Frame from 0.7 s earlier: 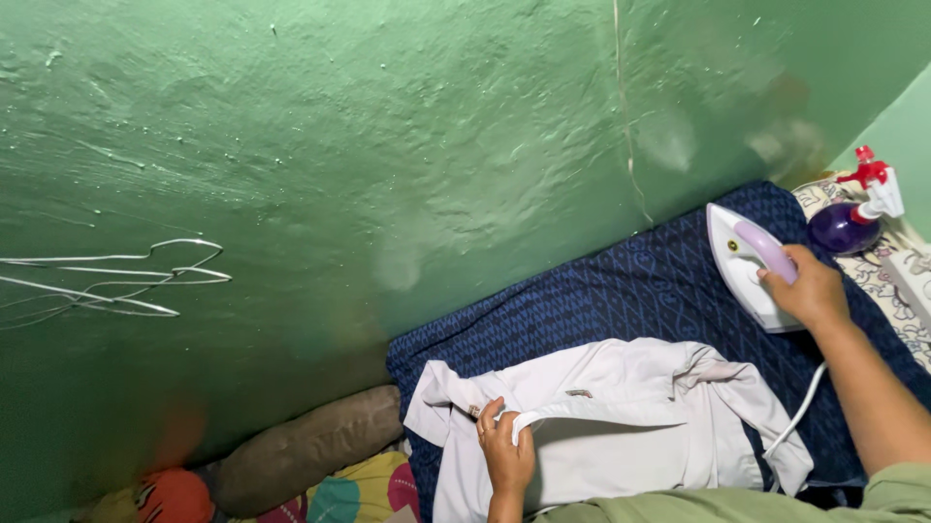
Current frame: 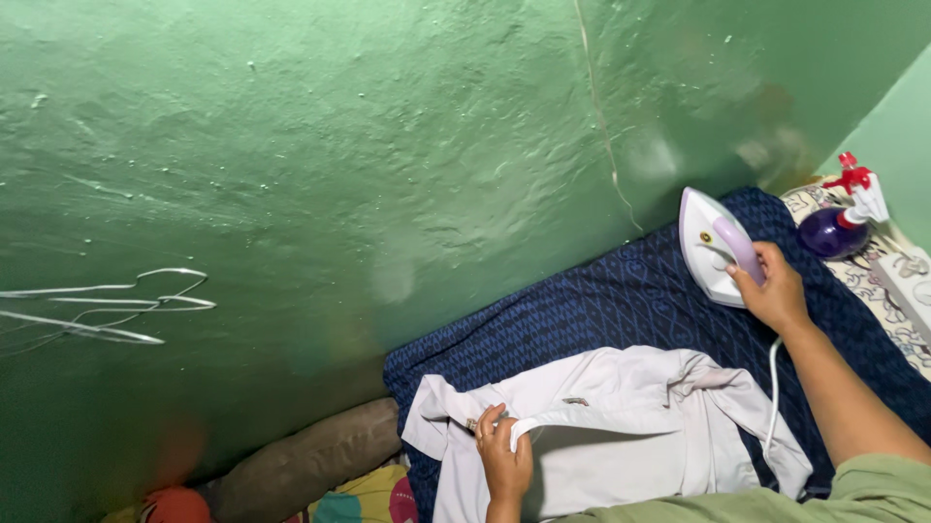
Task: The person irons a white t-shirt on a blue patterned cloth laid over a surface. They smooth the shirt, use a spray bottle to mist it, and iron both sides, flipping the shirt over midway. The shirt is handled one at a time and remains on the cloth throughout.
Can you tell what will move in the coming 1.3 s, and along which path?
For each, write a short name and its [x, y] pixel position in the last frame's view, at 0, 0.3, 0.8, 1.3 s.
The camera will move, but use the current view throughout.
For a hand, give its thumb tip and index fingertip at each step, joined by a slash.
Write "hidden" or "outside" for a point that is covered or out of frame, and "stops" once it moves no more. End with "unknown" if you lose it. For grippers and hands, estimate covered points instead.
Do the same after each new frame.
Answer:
white shirt: [604, 433] [605, 442] [603, 463] [597, 440]
left hand: [522, 431]/[518, 424] [509, 422]/[502, 416] [497, 381]/[491, 384] [486, 340]/[482, 335]
right hand: [729, 268]/[749, 249] [728, 265]/[752, 249] [670, 423]/[656, 337] [730, 351]/[740, 345]

